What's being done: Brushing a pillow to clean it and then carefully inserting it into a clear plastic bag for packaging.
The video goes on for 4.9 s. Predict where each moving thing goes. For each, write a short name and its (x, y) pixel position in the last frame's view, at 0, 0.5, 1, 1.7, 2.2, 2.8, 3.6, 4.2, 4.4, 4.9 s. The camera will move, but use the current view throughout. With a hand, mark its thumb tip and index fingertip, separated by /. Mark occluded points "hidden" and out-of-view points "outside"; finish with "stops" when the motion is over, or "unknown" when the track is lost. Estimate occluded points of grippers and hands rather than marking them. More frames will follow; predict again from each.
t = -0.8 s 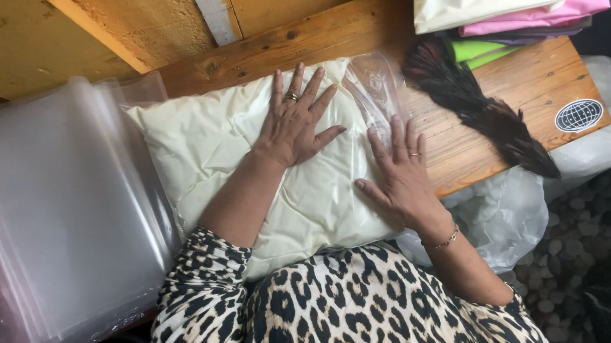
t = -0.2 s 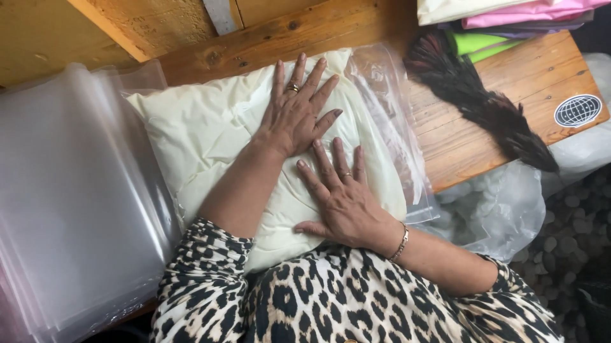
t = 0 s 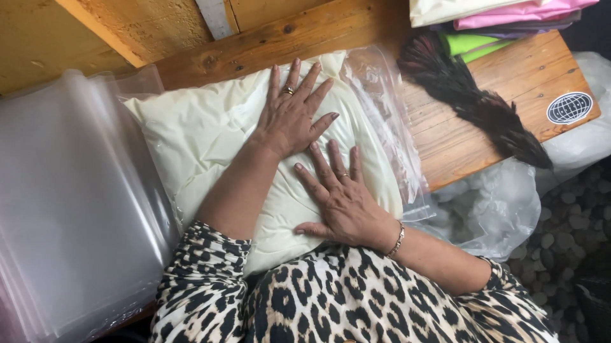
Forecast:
left hand: (336, 115)/(332, 78) (323, 102)/(311, 73) (363, 101)/(357, 67) (378, 153)/(358, 82) stops
right hand: (295, 233)/(295, 165) (294, 230)/(296, 167) (302, 234)/(300, 168) (396, 93)/(412, 76) (388, 75)/(397, 72) (383, 44)/(385, 56) (377, 41)/(380, 50) (378, 37)/(381, 43) (381, 37)/(383, 45) (375, 42)/(378, 47)

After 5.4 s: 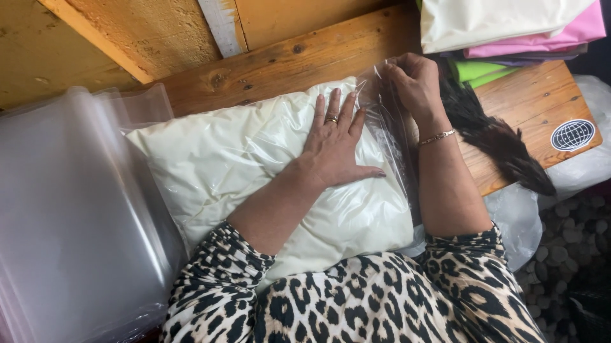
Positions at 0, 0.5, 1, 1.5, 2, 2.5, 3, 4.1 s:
right hand: (382, 64)/(385, 69) (389, 80)/(399, 94) (390, 76)/(401, 88) (388, 72)/(387, 78) (383, 67)/(383, 71) (388, 64)/(394, 73) (389, 86)/(402, 97) (392, 96)/(396, 107)

